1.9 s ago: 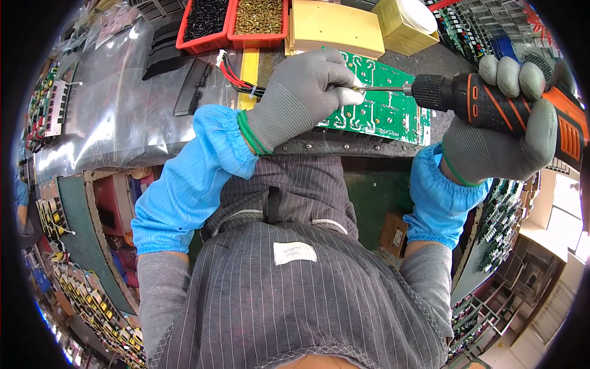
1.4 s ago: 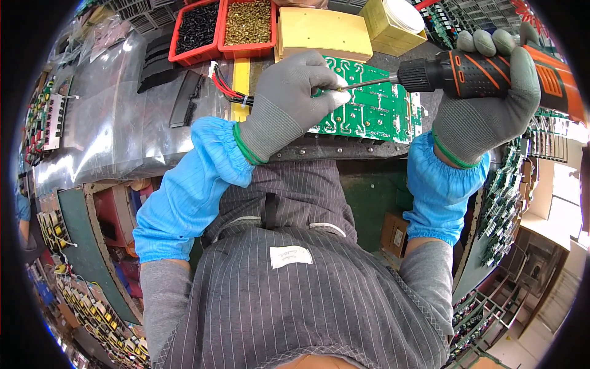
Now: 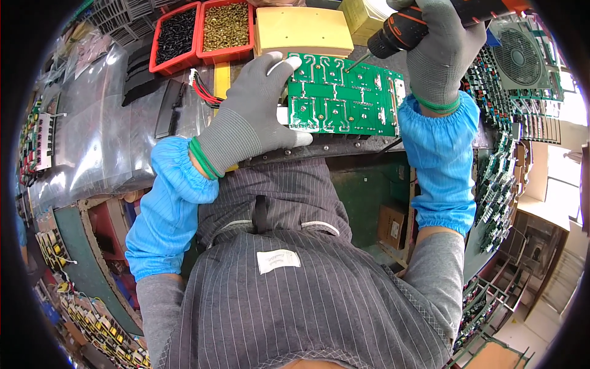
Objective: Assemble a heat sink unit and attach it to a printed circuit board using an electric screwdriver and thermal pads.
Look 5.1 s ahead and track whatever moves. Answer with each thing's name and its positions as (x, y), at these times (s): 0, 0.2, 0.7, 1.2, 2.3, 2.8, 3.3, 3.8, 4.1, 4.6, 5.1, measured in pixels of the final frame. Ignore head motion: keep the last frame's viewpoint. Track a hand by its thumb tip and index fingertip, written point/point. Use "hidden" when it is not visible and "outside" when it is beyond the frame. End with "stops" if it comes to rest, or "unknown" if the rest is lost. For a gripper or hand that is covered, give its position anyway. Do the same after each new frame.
orange and black electric screwdriver: (438, 17) (442, 20) (506, 68) (435, 82) stops
green circuit board with aluminium heat sinks: (343, 97) (342, 96) (346, 96) (340, 94) (326, 96) (329, 100) (333, 106) (331, 103) (330, 103) (331, 104) (331, 112)
red-handled paste brush: hidden hidden outside outside outside outside (457, 26) (449, 19) (435, 34) (411, 59) (486, 97)
left hand: (300, 136)/(297, 59) (301, 133)/(296, 57) (302, 138)/(296, 62) (301, 135)/(279, 51) (270, 93)/(258, 70) (275, 101)/(262, 71) (278, 112)/(264, 73) (278, 107)/(265, 73) (278, 108)/(264, 73) (279, 109)/(266, 72) (282, 128)/(265, 75)
right hand: outside outside (511, 50)/(501, 51) (390, 80)/(388, 70) (430, 54)/(433, 36) outside (432, 5)/(417, 5) (415, 1)/(409, 4) (405, 15)/(403, 9) (401, 33)/(399, 22) (465, 65)/(462, 51)

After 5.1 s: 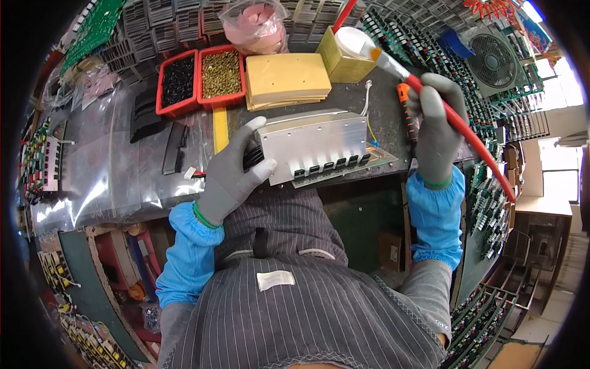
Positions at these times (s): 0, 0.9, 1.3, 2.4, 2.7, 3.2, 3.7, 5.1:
green circuit board with aluminium heat sinks: (315, 149) (316, 149) (318, 150) (318, 153) (317, 151) (319, 163) (320, 167) (317, 139)
red-handled paste brush: (447, 113) (372, 196) (373, 201) (431, 177) (438, 169) (421, 164) (380, 174) (407, 24)
left hand: (275, 165)/(258, 119) (284, 169)/(265, 124) (285, 171)/(263, 124) (277, 169)/(256, 127) (278, 167)/(259, 122) (285, 204)/(269, 137) (286, 210)/(266, 139) (289, 169)/(256, 116)
right hand: (425, 89)/(423, 76) (327, 174)/(330, 159) (332, 174)/(330, 159) (399, 155)/(397, 145) (411, 154)/(407, 145) (397, 148)/(393, 127) (356, 151)/(366, 122) (377, 31)/(378, 29)

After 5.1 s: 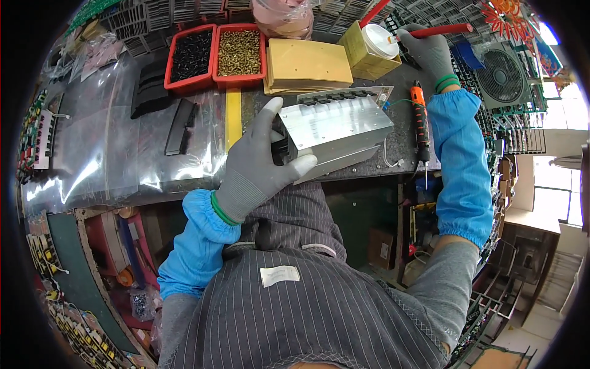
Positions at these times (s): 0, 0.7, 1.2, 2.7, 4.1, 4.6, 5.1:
red-handled paste brush: (431, 31) (407, 86) (454, 94) (407, 99) (438, 98) (428, 94) (459, 101)
left hand: (305, 160)/(274, 101) (310, 164)/(278, 103) (312, 176)/(277, 113) (315, 183)/(282, 115) stops
right hand: (400, 33)/(400, 31) (395, 61)/(394, 53) (427, 71)/(422, 61) (361, 126)/(362, 111) (408, 107)/(402, 107) (394, 101)/(394, 104) (435, 100)/(427, 104)

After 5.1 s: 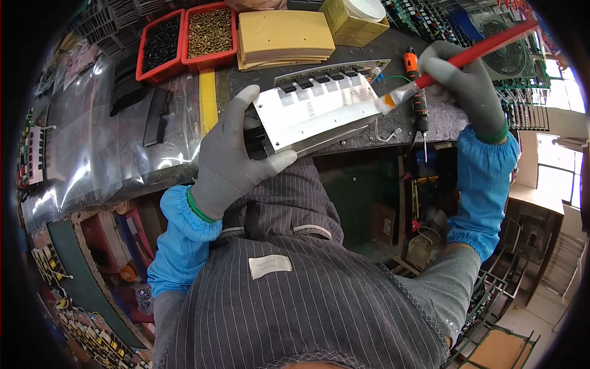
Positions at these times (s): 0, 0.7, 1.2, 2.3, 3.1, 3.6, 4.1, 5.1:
red-handled paste brush: (456, 62) outside outside outside stops
right hand: (428, 61)/(419, 67) outside outside outside outside outside outside outside

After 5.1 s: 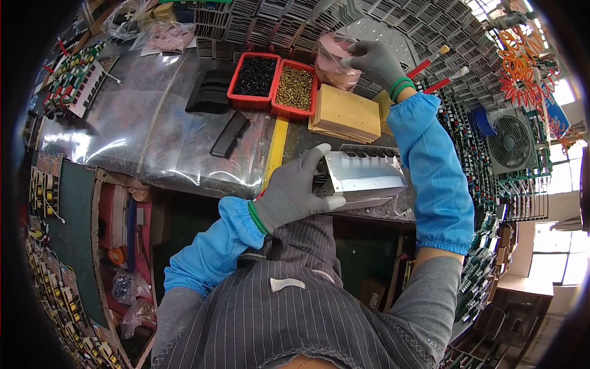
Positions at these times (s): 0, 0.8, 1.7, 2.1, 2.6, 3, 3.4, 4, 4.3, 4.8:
pink thermal pad strip: hidden hidden (372, 46) (357, 191) (363, 195) (361, 196) (369, 194) stops
left hand: (340, 204)/(326, 147) (338, 204)/(325, 145) (337, 204)/(332, 146) (334, 209)/(335, 150) (337, 214)/(344, 181) (335, 215)/(335, 192) (332, 213)/(337, 193) (333, 217)/(337, 193) (331, 214)/(337, 190) (333, 210)/(341, 175)
right hand: (343, 62)/(348, 52) (344, 63)/(350, 53) (386, 57)/(374, 55) (363, 186)/(367, 188) (368, 193)/(383, 193) (367, 194)/(382, 193) (404, 187)/(403, 172) (410, 183)/(414, 163) (388, 213)/(395, 188) (342, 227)/(350, 197)

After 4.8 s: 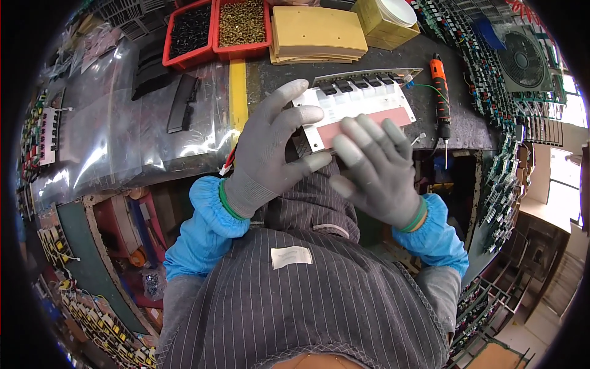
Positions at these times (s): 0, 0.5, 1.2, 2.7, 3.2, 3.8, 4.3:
green circuit board with aluminium heat sinks: (355, 109) (356, 114) (330, 101) stops
pink thermal pad strip: hidden hidden hidden hidden hidden outside (346, 174)
left hand: (322, 155)/(319, 111) (328, 162)/(301, 90) (287, 64)/(273, 64) outside outside outside (334, 196)/(340, 152)
right hand: (338, 175)/(340, 136) (365, 150)/(384, 110) (370, 77)/(365, 83) (449, 156)/(450, 139) (444, 156)/(445, 140) (427, 197)/(422, 165) (349, 194)/(364, 178)

